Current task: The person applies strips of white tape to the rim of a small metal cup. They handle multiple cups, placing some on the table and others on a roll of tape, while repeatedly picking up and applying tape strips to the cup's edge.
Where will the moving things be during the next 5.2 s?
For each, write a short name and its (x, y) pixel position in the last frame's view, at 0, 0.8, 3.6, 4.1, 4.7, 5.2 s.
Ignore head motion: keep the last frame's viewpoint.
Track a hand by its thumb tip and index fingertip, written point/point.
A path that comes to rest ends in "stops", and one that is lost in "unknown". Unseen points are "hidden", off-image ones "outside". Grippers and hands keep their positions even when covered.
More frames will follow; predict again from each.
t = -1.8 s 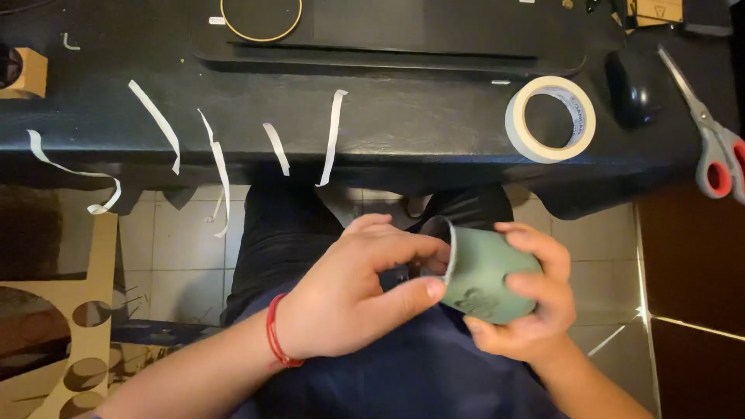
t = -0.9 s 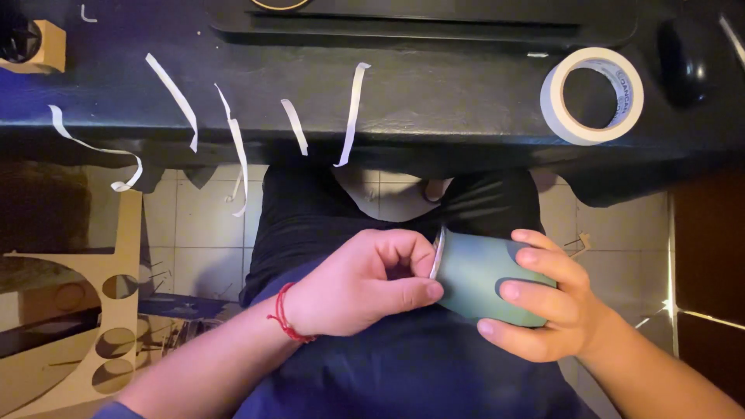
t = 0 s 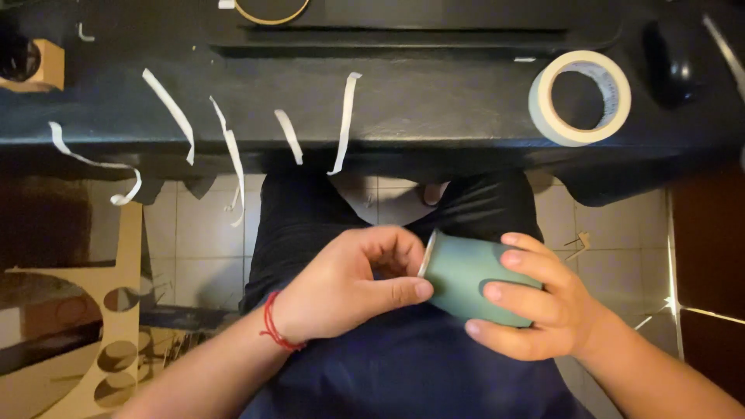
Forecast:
green metal cup: (480, 277) (516, 243) outside outside hidden hidden
crumpled white tape strip: (427, 258) (456, 295) hidden hidden hidden (233, 383)
left hand: (432, 291)/(419, 280) (457, 365)/(453, 369) unknown
right hand: (477, 318)/(472, 330) (505, 286)/(546, 235) outside outside (683, 208)/(684, 192) (564, 250)/(542, 234)

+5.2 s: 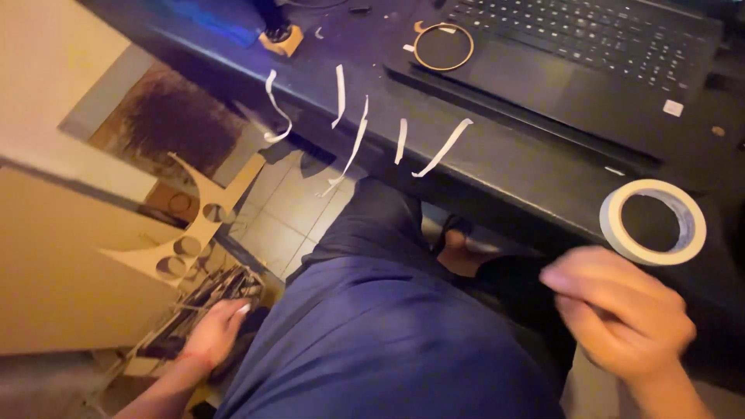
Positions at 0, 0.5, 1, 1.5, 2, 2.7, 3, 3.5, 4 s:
crumpled white tape strip: (244, 308) (196, 290) (247, 284) (259, 318) hidden hidden hidden hidden hidden
long tangled white tape strip: hidden hidden (320, 218) (320, 218) (320, 218) (320, 181) (317, 187) (262, 215) (240, 175)
curled white tape strip: hidden hidden (356, 234) (356, 234) (357, 212) (323, 213) (308, 213) (276, 214) (243, 172)
left hand: (243, 311)/(249, 303) (196, 295)/(202, 290) (253, 283)/(254, 278) (269, 306)/(264, 312) (304, 279)/(306, 284) (299, 287)/(305, 290) (305, 282)/(308, 288) (316, 270)/(318, 280) (305, 341)/(308, 342)
right hand: (561, 300)/(549, 284) (537, 278)/(530, 280) (320, 259)/(313, 253) (324, 259)/(330, 255) (347, 220)/(349, 214) (312, 201)/(313, 198) (316, 198)/(318, 199) (265, 211)/(268, 210) (237, 175)/(243, 176)

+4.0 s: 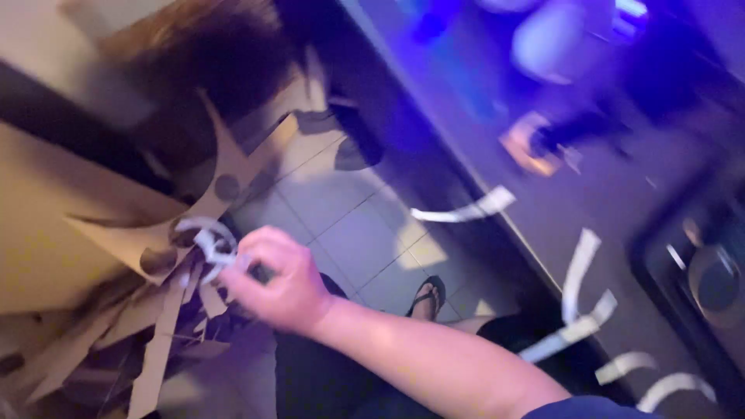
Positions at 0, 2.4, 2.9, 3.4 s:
long tangled white tape strip: (212, 247) hidden (511, 360) (517, 374)
curled white tape strip: (209, 233) hidden (540, 357) (548, 376)
left hand: (260, 390)/(256, 381) (266, 324)/(253, 333) (262, 323)/(242, 341) (248, 327)/(235, 344)

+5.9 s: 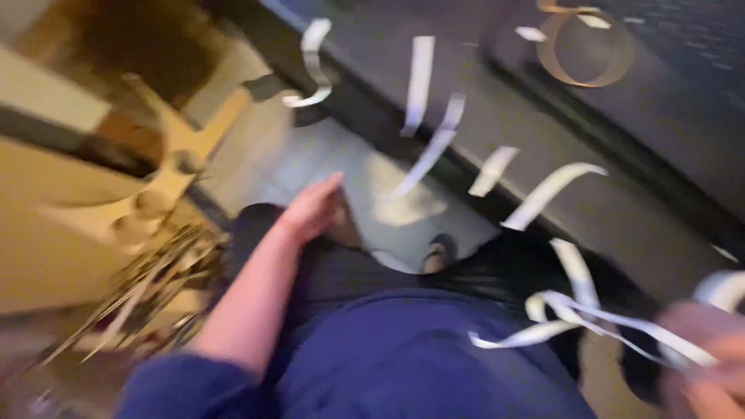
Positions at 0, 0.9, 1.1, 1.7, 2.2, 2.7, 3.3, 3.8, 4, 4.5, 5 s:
crumpled white tape strip: hidden (519, 338) (609, 376) (568, 289) (511, 220) (576, 282) (560, 274) (542, 254) (533, 215) (580, 81) (560, 94)
long tangled white tape strip: (565, 320) (633, 407) outside outside outside outside outside outside outside outside (714, 99)
curled white tape strip: (629, 324) (688, 380) (697, 414) (628, 312) (571, 223) (631, 254) (611, 257) (594, 281) (588, 243) (679, 67) (661, 92)
left hand: (340, 178)/(334, 194) (547, 359)/(551, 335) (645, 409)/(635, 399) (589, 303)/(576, 296) (552, 237)/(560, 246) (595, 265)/(611, 262) (515, 252)/(608, 257) (556, 269)/(575, 269) (551, 237)/(577, 226) (609, 108)/(644, 81) (580, 130)/(620, 104)
right hand: (693, 391)/(690, 388) outside/(729, 401) outside outside outside outside outside outside outside outside (744, 95)/outside

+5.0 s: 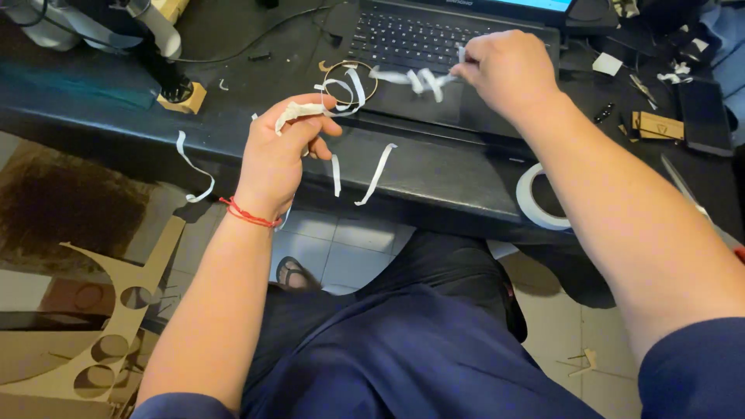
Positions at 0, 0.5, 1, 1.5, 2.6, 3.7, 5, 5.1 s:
crumpled white tape strip: (296, 113) (305, 111) (313, 114) (343, 129) (327, 158) (428, 237) (451, 280) (451, 281)
long tangled white tape strip: (426, 80) (499, 104) (492, 113) stops
curled white tape strip: (345, 91) (356, 95) (364, 99) (390, 124) (479, 176) (607, 232) outside outside
left hand: (319, 126)/(334, 104) (325, 121)/(343, 108) (332, 127)/(349, 111) (366, 135)/(384, 121) (347, 163)/(345, 110) (425, 258)/(451, 235) (446, 284)/(454, 282) (451, 273)/(454, 274)
right hand: (454, 71)/(481, 73) (490, 63)/(494, 60) (473, 53)/(504, 56) (431, 149)/(423, 119) (478, 216)/(486, 156) (614, 250)/(637, 200) outside outside

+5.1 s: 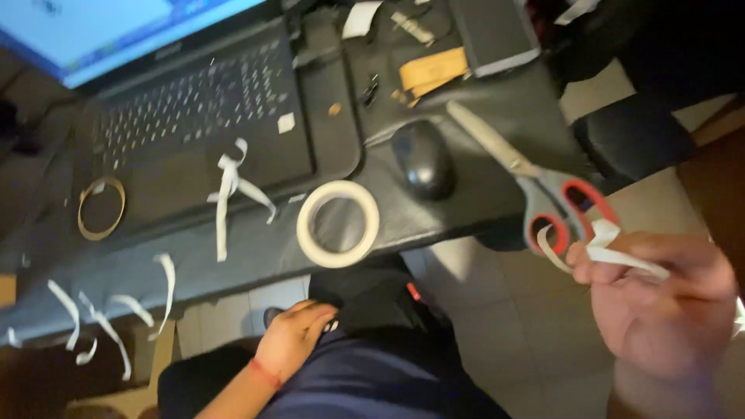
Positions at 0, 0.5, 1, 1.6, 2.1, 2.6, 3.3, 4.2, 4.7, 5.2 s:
curled white tape strip: (597, 242) (683, 254) (598, 235) (300, 275) (230, 409) (240, 338) (292, 346) (219, 300) (245, 357) (319, 326)
white steel cup: hidden hidden hidden hidden hidden hidden outside (138, 274) (244, 264) (310, 266)
thin wooden ring: (101, 208) (101, 208) (101, 208) (101, 208) (101, 208) (101, 208) (101, 208) (101, 208) (101, 208) (78, 213)
left hand: (326, 319)/(334, 315) outside outside (239, 310)/(257, 293) outside/(179, 394) (5, 291)/outside outside (76, 377)/(82, 339) (116, 234)/(66, 190) (103, 242)/(63, 198)
right hand: (633, 292)/(631, 253) (737, 291)/(709, 279) (622, 274)/(621, 234) (347, 271)/(321, 246) (276, 398)/(248, 324) (237, 302)/(231, 301) (340, 306)/(324, 295) (230, 286)/(230, 290) (265, 280)/(250, 244) (347, 281)/(355, 299)

